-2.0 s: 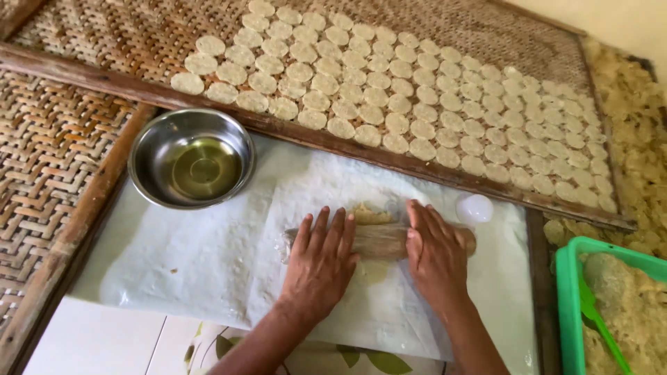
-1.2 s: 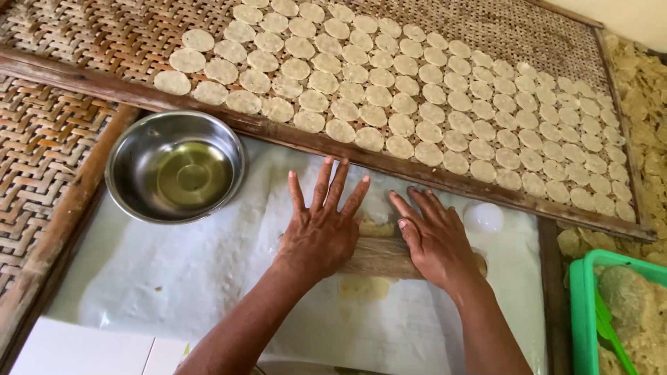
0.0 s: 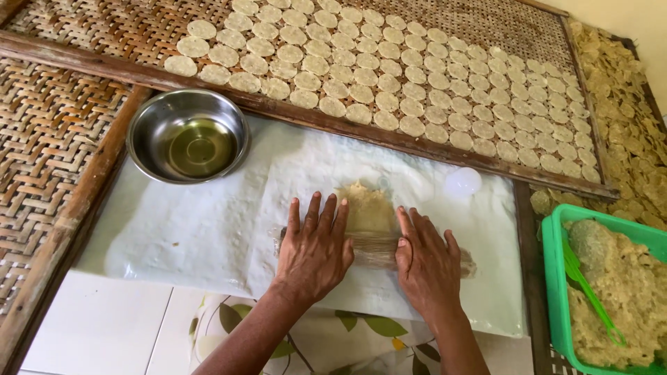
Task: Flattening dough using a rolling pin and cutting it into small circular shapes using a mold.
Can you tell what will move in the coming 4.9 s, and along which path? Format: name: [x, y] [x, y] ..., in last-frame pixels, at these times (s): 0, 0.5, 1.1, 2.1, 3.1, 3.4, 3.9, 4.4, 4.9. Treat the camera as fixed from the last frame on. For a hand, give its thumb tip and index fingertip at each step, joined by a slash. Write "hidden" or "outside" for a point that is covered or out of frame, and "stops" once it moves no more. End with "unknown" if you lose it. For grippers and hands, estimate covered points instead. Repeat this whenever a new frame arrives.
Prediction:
plastic-wrapped wooden rolling pin: [375, 252] [371, 287] [361, 207] [358, 226] [356, 236] [351, 248] [352, 288] [375, 216] [368, 219]
left hand: [348, 242]/[340, 201] [340, 297]/[341, 243] [355, 211]/[350, 161] [337, 205]/[323, 167] [329, 212]/[314, 179] [323, 235]/[308, 197] [320, 307]/[309, 255] [336, 228]/[339, 176] [342, 228]/[329, 183]
right hand: [405, 244]/[403, 210] [388, 307]/[396, 257] [380, 235]/[385, 191] [370, 234]/[371, 201] [378, 219]/[371, 193] [379, 234]/[372, 207] [372, 305]/[381, 265] [400, 246]/[397, 199] [388, 244]/[391, 205]

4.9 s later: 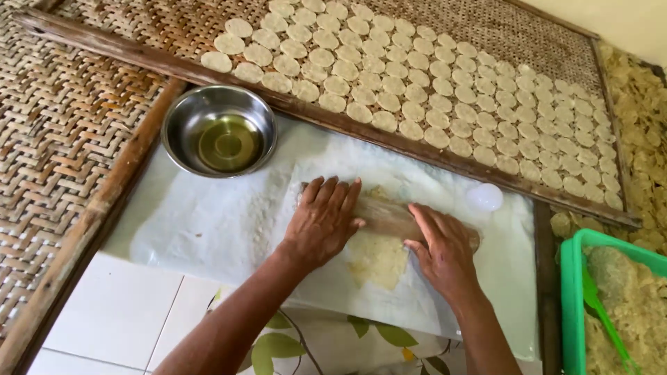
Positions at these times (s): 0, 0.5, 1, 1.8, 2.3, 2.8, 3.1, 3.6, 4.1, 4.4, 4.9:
plastic-wrapped wooden rolling pin: [389, 218] [388, 219] [399, 222] [404, 261] [400, 241] [397, 251] [395, 276] [407, 235] [386, 232] [395, 192] [385, 225]
left hand: [364, 224]/[355, 181] [368, 197]/[362, 160] [375, 223]/[364, 187] [371, 288]/[370, 240] [381, 199]/[379, 161] [366, 233]/[357, 196] [360, 273]/[353, 227] [373, 203]/[369, 171] [358, 202]/[355, 168] [365, 137]/[370, 112] [353, 189]/[352, 149]
right hand: [406, 244]/[412, 206] [405, 195]/[402, 175] [429, 212]/[424, 186] [439, 277]/[442, 242] [430, 220]/[424, 199] [426, 243]/[425, 217] [417, 290]/[431, 253] [418, 264]/[430, 224] [409, 233]/[411, 205] [425, 165]/[421, 162] [418, 211]/[411, 192]

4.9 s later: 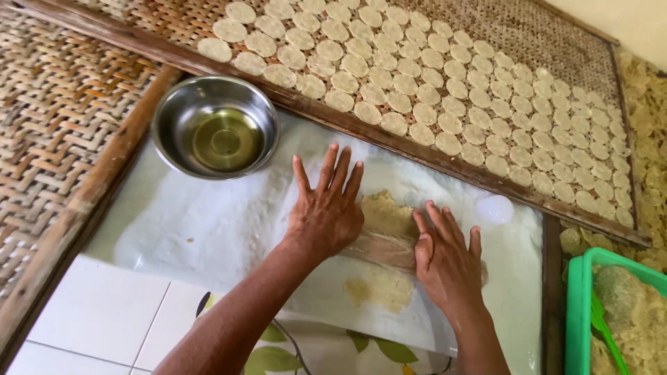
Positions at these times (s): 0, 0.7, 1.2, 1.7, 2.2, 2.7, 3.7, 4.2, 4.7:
plastic-wrapped wooden rolling pin: [388, 250] [374, 301] [383, 283] [396, 240] [384, 272] [379, 308] [394, 225] [392, 227] [402, 240]
left hand: [355, 208]/[358, 161] [350, 302]/[342, 266] [356, 270]/[355, 223] [371, 188]/[381, 141] [358, 243]/[360, 196] [344, 307]/[340, 252] [368, 246]/[363, 197] [368, 241]/[364, 194] [373, 234]/[365, 193]
right hand: [426, 237]/[420, 212] [388, 334]/[405, 286] [413, 285]/[412, 250] [432, 205]/[428, 189] [417, 253]/[412, 219] [404, 314]/[416, 272] [419, 225]/[423, 202] [418, 226]/[422, 204] [428, 228]/[425, 204]

